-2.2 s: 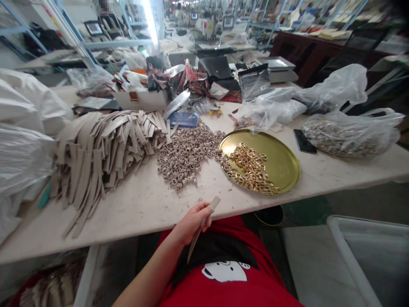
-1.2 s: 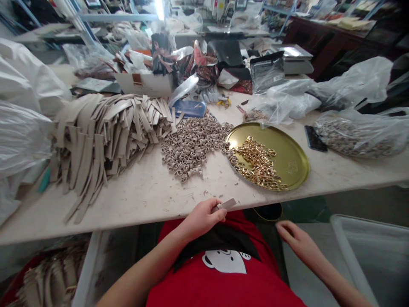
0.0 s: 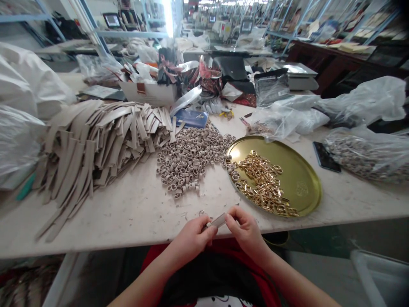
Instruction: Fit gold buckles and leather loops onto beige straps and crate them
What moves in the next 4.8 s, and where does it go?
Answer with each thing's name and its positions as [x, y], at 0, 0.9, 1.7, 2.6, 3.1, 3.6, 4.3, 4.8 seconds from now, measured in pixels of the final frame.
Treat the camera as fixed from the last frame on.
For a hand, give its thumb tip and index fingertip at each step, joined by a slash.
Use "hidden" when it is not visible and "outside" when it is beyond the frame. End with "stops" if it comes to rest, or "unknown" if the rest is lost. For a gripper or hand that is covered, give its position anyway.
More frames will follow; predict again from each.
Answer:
beige leather strap: [210, 227] [214, 247] [196, 229] [195, 246] [200, 244] [205, 241] [209, 260] [203, 239]
gold buckle: hidden hidden [241, 180] [213, 236] [220, 227] [209, 234] [213, 254] hidden
left hand: [216, 229]/[213, 237] [222, 243]/[218, 250] [209, 216]/[210, 220] [209, 239]/[206, 245] [205, 242]/[205, 258] [213, 240]/[211, 243] [216, 259]/[210, 263] [213, 241]/[206, 237]
right hand: [225, 215]/[230, 225] [224, 233]/[227, 241] [243, 181]/[244, 183] [213, 251]/[212, 251] [221, 231]/[221, 223] [213, 238]/[215, 240] [217, 244]/[220, 255] [214, 235]/[216, 247]

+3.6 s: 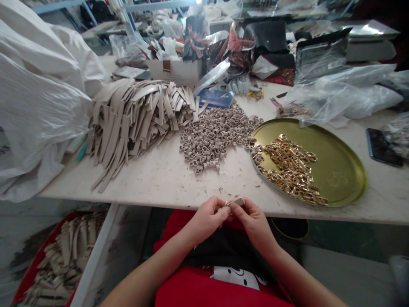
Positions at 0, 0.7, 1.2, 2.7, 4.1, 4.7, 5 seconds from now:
beige leather strap: [224, 209] [226, 223] [223, 206] [224, 219] [226, 211] [223, 216] [222, 215]
gold buckle: [228, 204] [231, 219] hidden hidden hidden hidden hidden
left hand: [231, 209]/[228, 212] [234, 223]/[227, 226] [232, 208]/[225, 205] [226, 224]/[225, 233] [228, 213]/[230, 219] [226, 220]/[222, 214] [226, 217]/[222, 217]
right hand: [232, 206]/[233, 210] [236, 211]/[237, 222] [235, 202]/[234, 214] [233, 218]/[229, 212] [233, 209]/[228, 204] [236, 217]/[229, 220] [229, 217]/[232, 221]

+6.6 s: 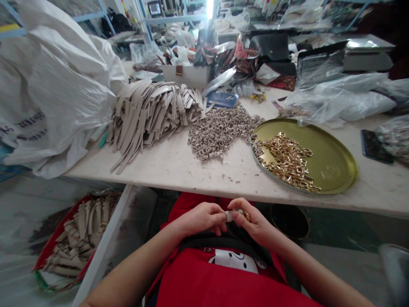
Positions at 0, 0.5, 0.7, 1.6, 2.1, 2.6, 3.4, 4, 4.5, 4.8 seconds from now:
beige leather strap: [226, 216] [224, 201] [226, 194] [227, 204] [225, 199] [211, 177] [204, 171] stops
gold buckle: [243, 214] [242, 200] [243, 194] [246, 204] [242, 199] [234, 187] [227, 173] stops
beige leather strap: hidden hidden hidden hidden hidden hidden [191, 161] [207, 203] [197, 188] [197, 187]
small beige leather loop: hidden hidden hidden hidden hidden hidden hidden hidden [219, 153] [228, 152]
small beige leather loop: [229, 217] [228, 200] [229, 194] [231, 204] hidden hidden hidden hidden hidden hidden
left hand: [232, 218]/[229, 224] [230, 201]/[223, 214] [230, 194]/[227, 205] [234, 205]/[227, 218] [226, 206]/[221, 215] [214, 179]/[207, 181] [179, 182]/[177, 183] [219, 193]/[225, 188] [205, 179]/[210, 175] [206, 179]/[209, 176]
right hand: [233, 213]/[229, 210] [231, 198]/[227, 195] [232, 192]/[226, 191] [234, 202]/[227, 196] [233, 201]/[232, 202] [221, 174]/[224, 181] [229, 161]/[226, 162] [228, 166]/[228, 177] [219, 156]/[220, 151] [229, 155]/[225, 151]

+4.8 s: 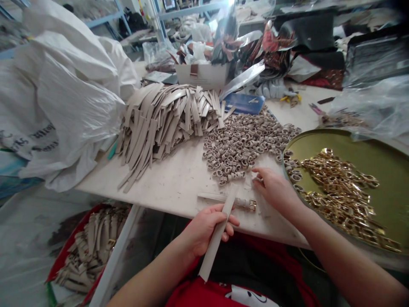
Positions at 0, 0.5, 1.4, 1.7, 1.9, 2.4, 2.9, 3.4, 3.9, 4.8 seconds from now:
beige leather strap: [218, 232] [230, 253] [244, 234] [243, 227] [246, 234] [252, 254] [263, 243] [249, 210] [254, 227] [262, 243]
small beige leather loop: [254, 175] [264, 210] [272, 221] [266, 220] [265, 225] [266, 249] [258, 242] hidden hidden hidden
gold buckle: hidden hidden hidden hidden hidden hidden hidden hidden [309, 177] [261, 240]
left hand: [229, 221]/[234, 216] [244, 238]/[251, 236] [252, 237]/[256, 239] [249, 228]/[248, 239] [248, 236]/[244, 247] [261, 260]/[252, 270] [263, 252]/[261, 227] [256, 210]/[251, 218] [258, 229]/[256, 237] [266, 249]/[260, 253]
right hand: [256, 180]/[250, 173] [267, 209]/[269, 216] [277, 218]/[269, 217] [267, 224]/[259, 215] [268, 230]/[260, 222] [270, 260]/[261, 245] [267, 254]/[258, 248] [304, 173]/[298, 169] [314, 181]/[308, 180] [271, 249]/[269, 245]

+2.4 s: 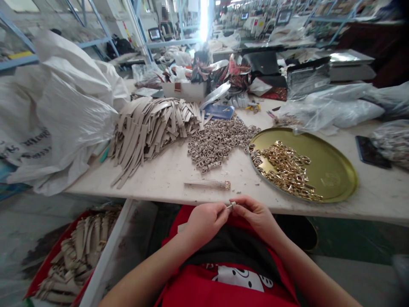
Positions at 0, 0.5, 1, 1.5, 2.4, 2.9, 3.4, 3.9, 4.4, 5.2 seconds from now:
beige leather strap: [224, 211] [230, 201] [222, 184] [226, 194] [230, 201] [228, 196] [228, 197] [228, 203] [216, 184] [222, 193]
gold buckle: hidden hidden hidden [265, 159] [229, 199] [227, 194] [226, 196] hidden hidden hidden
small beige leather loop: hidden hidden hidden hidden hidden hidden hidden hidden [227, 156] [234, 185]
left hand: [229, 212]/[224, 222] [229, 205]/[231, 193] [226, 183]/[224, 190] [228, 194]/[227, 201] [232, 203]/[230, 210] [230, 197]/[228, 202] [231, 200]/[228, 207] [231, 205]/[229, 202] [218, 182]/[217, 189] [224, 193]/[225, 198]
right hand: [234, 209]/[230, 205] [231, 204]/[227, 206] [262, 158]/[259, 156] [268, 161]/[265, 162] [233, 200]/[235, 203] [233, 190]/[233, 197] [233, 195]/[234, 201] [239, 181]/[236, 191] [229, 158]/[229, 161] [232, 186]/[237, 190]

